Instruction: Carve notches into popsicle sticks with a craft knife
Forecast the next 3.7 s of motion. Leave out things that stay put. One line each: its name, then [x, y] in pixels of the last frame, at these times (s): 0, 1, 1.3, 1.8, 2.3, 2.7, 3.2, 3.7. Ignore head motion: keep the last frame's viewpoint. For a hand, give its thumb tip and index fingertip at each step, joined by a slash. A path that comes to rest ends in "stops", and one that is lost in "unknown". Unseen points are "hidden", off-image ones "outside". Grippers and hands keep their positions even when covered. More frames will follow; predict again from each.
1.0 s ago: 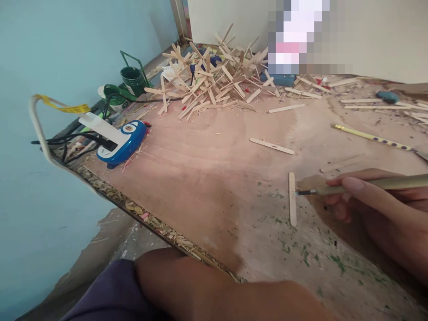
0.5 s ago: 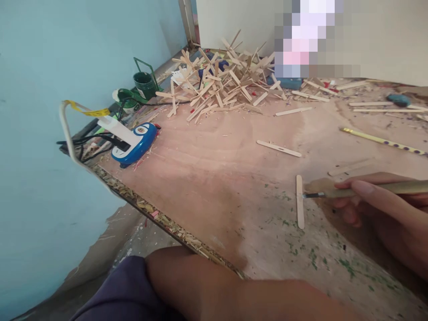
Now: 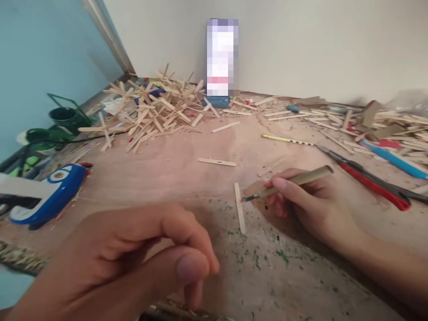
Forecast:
craft knife with olive-beige handle: [289, 184] [284, 188] [284, 189] [282, 190] [278, 184] [275, 180] [286, 208] [282, 194]
left hand: [208, 237]/[203, 264] [242, 212]/[241, 186] [244, 218]/[240, 188] [244, 223]/[239, 189] stops
right hand: [268, 179]/[266, 192] [260, 189]/[255, 192] [259, 189]/[256, 193] [252, 193]/[255, 207] [259, 186]/[251, 191] [267, 173]/[268, 176] [276, 205]/[272, 204] [277, 191]/[278, 197]

